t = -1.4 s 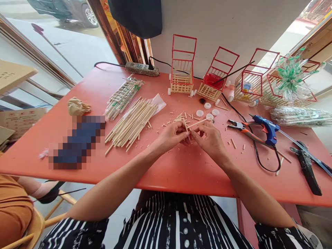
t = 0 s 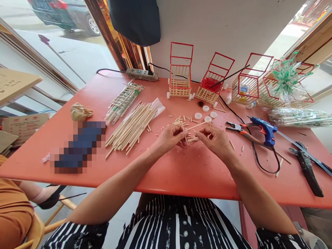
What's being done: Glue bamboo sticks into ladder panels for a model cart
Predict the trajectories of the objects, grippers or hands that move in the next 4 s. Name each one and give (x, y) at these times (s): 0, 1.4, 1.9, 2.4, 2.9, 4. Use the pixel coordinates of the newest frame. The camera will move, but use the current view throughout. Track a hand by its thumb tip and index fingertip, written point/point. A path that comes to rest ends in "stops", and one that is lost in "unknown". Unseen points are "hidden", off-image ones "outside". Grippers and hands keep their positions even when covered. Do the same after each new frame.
blue hot glue gun: (266, 129) (266, 129) (266, 129) (269, 128) (266, 110) (222, 128)
short bamboo stick: hidden (192, 131) (191, 137) (193, 136) (188, 130) (184, 126)
left hand: (191, 132)/(186, 137) (200, 139)/(194, 131) (198, 141)/(192, 137) (196, 140)/(193, 139) (192, 131)/(191, 133) (188, 128)/(191, 130)
right hand: (194, 132)/(196, 138) (195, 134)/(198, 137) (279, 123)/(272, 127) (264, 127)/(264, 135) (248, 117)/(247, 117) (215, 136)/(216, 142)

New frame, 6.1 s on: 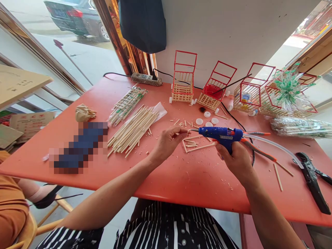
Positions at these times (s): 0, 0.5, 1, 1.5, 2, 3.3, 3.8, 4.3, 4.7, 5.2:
blue hot glue gun: (222, 135) (221, 135) (222, 133) (217, 136) (216, 136) (244, 126) (270, 132) (267, 135) (268, 139) (268, 139)
short bamboo stick: (185, 131) (184, 131) (180, 124) (182, 126) (181, 127) (186, 129) (186, 131) (188, 136) (190, 137) (191, 142)
left hand: (188, 133)/(190, 135) (188, 133)/(189, 134) (183, 125)/(181, 126) (185, 124)/(180, 129) (187, 125)/(180, 130) (193, 134)/(185, 138) (195, 137)/(187, 140) (196, 140)/(188, 141) (197, 142)/(189, 141) (198, 146)/(191, 146)
right hand: (215, 142)/(222, 153) (214, 143)/(222, 153) (215, 142)/(216, 148) (211, 144)/(215, 153) (210, 144)/(218, 155) (233, 133)/(230, 135) (263, 134)/(260, 142) (263, 138)/(267, 150) (269, 138)/(267, 143) (195, 144)/(195, 144)

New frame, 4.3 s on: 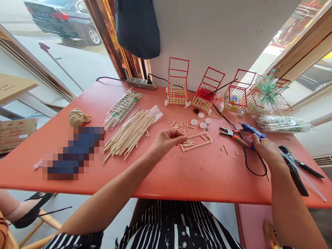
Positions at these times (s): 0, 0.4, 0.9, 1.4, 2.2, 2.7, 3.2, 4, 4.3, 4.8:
rectangular bamboo stick frame: (196, 141) (196, 141) (196, 142) (197, 141) (194, 143) (196, 143) (200, 148) (197, 142) (192, 132) (187, 125)
short bamboo stick: (185, 135) (186, 136) (188, 140) (188, 142) (179, 134) hidden hidden (187, 127) (181, 124) (177, 124)
left hand: (192, 138)/(185, 140) (194, 139)/(186, 140) (195, 143)/(188, 144) (192, 149)/(188, 150) (177, 136)/(174, 139) (184, 139)/(176, 142) unknown
right hand: (251, 134)/(255, 145) (255, 134)/(254, 138) (192, 142)/(192, 143) (190, 146)/(191, 147) (198, 138)/(202, 141) (200, 137)/(202, 139) (200, 137)/(203, 138) (205, 133)/(208, 134) (200, 132)/(203, 133) (186, 128)/(187, 129)

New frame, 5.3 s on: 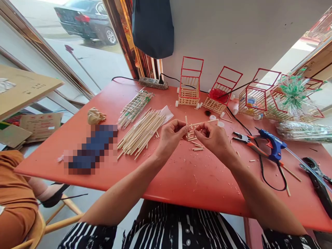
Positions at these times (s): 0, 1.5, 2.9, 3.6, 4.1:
rectangular bamboo stick frame: (200, 130) (201, 130) (199, 130) (206, 134) (207, 134)
left hand: (192, 126)/(188, 128) (196, 127)/(189, 129) (193, 125)/(186, 128) (194, 128)/(187, 130) (196, 135)/(192, 134)
right hand: (195, 132)/(196, 133) (194, 133)/(194, 134) (206, 124)/(206, 125) (222, 131)/(218, 136) (224, 131)/(222, 136)

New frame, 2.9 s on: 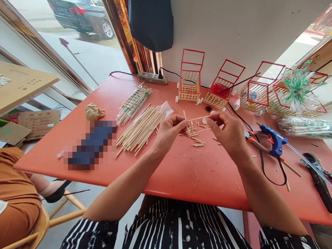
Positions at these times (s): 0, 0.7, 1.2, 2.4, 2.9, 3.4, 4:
rectangular bamboo stick frame: (200, 125) (207, 130) stops
left hand: (194, 121)/(187, 123) (196, 124)/(188, 126) (198, 130)/(193, 130) (199, 131)/(190, 135) (199, 133)/(192, 135) (199, 133)/(192, 135) (196, 128)/(190, 132)
right hand: (208, 120)/(207, 121) (223, 126)/(220, 132) (225, 126)/(223, 132) stops

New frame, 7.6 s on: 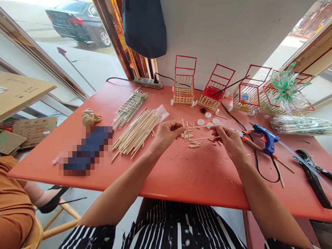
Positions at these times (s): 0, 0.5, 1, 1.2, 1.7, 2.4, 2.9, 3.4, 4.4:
rectangular bamboo stick frame: (200, 132) (200, 132) (205, 135) (205, 135) (202, 135) (199, 140) (199, 140) (207, 130) (204, 136)
short bamboo stick: (188, 133) (189, 133) (191, 138) (191, 138) (190, 136) (186, 140) (185, 139) (194, 127) (192, 134)
left hand: (188, 128)/(184, 130) (188, 129)/(185, 131) (194, 134)/(189, 136) (195, 134)/(190, 136) (191, 130)/(185, 132) (189, 134)/(181, 135) (186, 130)/(181, 135) (176, 123)/(174, 130) (174, 123)/(177, 126)
right hand: (216, 125)/(210, 129) (202, 135)/(200, 135) (193, 139)/(194, 143) (193, 139)/(195, 144) (215, 128)/(212, 130) (213, 130)/(214, 138) (210, 134)/(211, 140) (219, 127)/(219, 133) (217, 132)/(217, 138)

